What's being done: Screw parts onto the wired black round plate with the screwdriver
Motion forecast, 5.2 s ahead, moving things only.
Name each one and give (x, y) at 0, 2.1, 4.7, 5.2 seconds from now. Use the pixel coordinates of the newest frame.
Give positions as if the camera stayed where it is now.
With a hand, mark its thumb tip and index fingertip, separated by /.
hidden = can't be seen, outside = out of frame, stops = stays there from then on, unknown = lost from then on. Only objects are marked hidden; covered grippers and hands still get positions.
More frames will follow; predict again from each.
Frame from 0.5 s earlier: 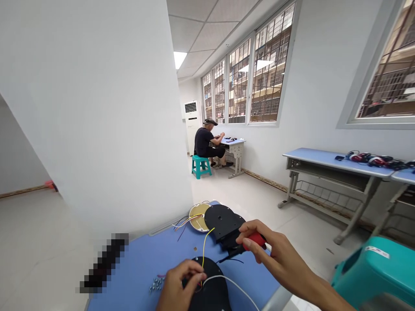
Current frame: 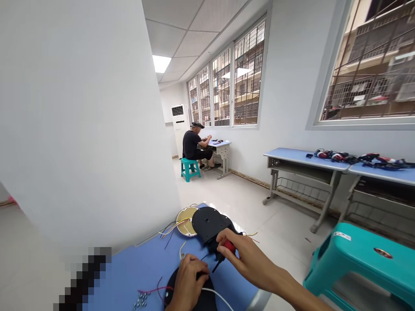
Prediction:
red-handled screwdriver: (225, 252) (204, 252) (204, 248) (204, 252)
right hand: (221, 246)/(218, 247) (204, 254)/(198, 256) (199, 251)/(199, 246) (200, 250)/(200, 247)

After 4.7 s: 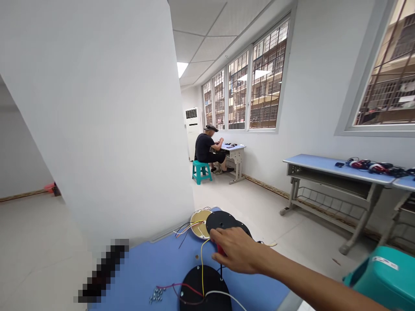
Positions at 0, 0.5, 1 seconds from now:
red-handled screwdriver: (220, 251) (220, 255) (270, 235)
wired black round plate: (204, 293) (204, 293) (174, 248)
right hand: (215, 253)/(214, 247) (216, 252)/(215, 249) (265, 228)/(259, 218)

